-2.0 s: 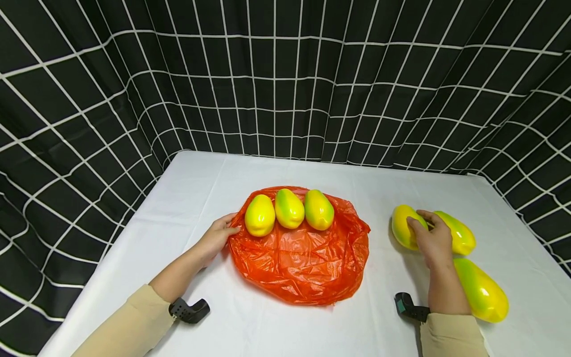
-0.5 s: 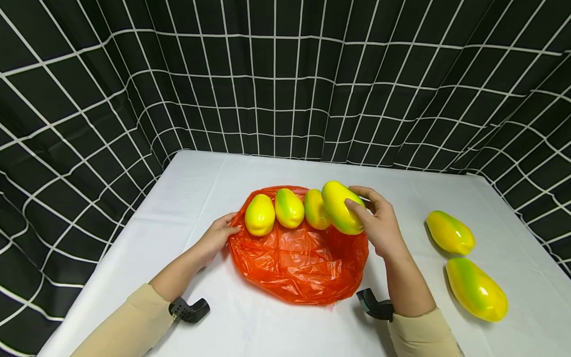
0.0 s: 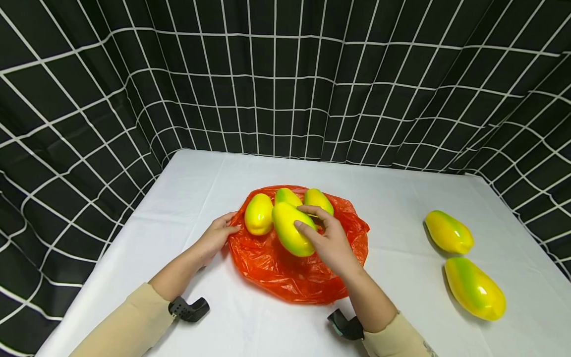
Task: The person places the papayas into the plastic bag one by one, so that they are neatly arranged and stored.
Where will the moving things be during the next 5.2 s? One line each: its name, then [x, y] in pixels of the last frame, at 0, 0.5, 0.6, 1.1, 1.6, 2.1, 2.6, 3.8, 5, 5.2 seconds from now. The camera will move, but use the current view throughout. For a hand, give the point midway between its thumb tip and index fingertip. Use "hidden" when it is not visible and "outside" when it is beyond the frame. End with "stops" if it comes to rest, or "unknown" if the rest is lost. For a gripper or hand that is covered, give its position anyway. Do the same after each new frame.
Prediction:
yellow-green papaya: [294, 229] [268, 246] [267, 247] [259, 253] [256, 257] [255, 258] stops
right hand: [303, 216] [271, 233] [267, 235] [257, 245] [253, 251] [251, 253] [251, 255] [249, 251] [362, 220] [385, 221]

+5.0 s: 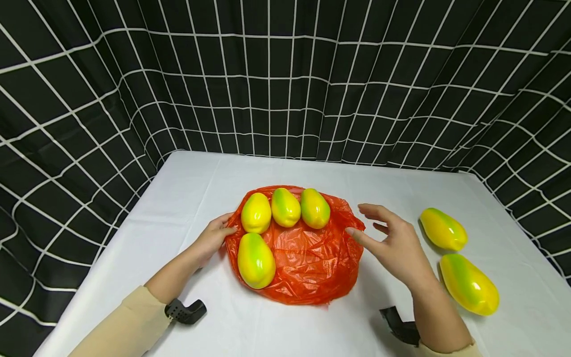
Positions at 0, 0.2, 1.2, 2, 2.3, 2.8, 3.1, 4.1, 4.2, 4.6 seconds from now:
yellow-green papaya: [469, 285] [469, 285] [469, 285] [469, 285] [469, 285] [467, 285] [467, 285] [467, 272] [464, 268] [434, 247]
right hand: [358, 219] [380, 220] [480, 244] [486, 257] [482, 257] [479, 262] [480, 261] [480, 246] [474, 242] [443, 228]

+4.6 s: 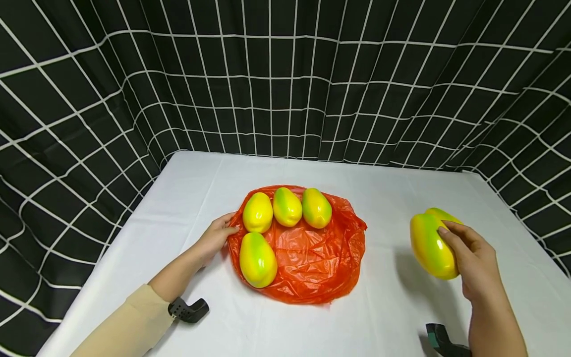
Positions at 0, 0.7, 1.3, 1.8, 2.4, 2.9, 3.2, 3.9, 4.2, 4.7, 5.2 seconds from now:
yellow-green papaya: [434, 246] [366, 226] [319, 232] [298, 245] [291, 253] stops
right hand: [446, 228] [376, 204] [322, 210] [300, 222] [293, 230] [292, 235] [292, 234] [291, 235] [291, 234] [290, 233] [323, 219]

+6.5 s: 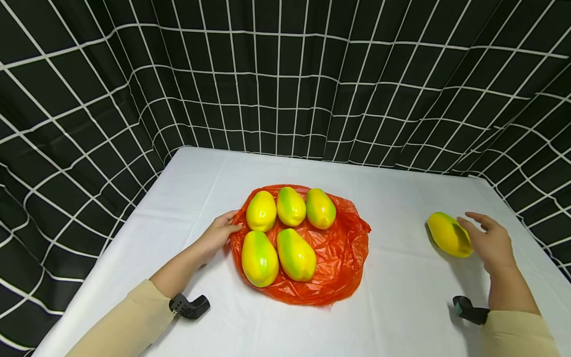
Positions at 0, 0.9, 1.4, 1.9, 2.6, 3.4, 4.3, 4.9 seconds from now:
yellow-green papaya: [450, 235] [449, 235] [449, 235] [447, 232] [411, 221] [361, 233] [336, 250] [336, 254]

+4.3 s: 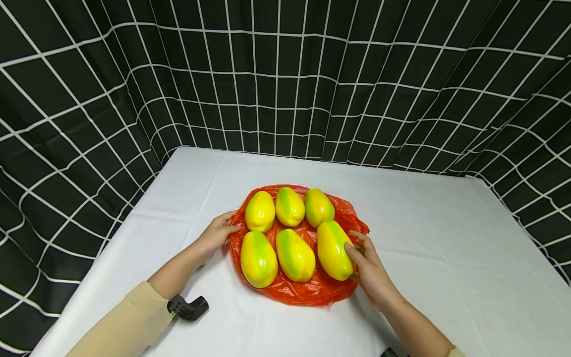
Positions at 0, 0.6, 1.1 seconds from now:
right hand: [352, 238] [349, 242] [343, 247]

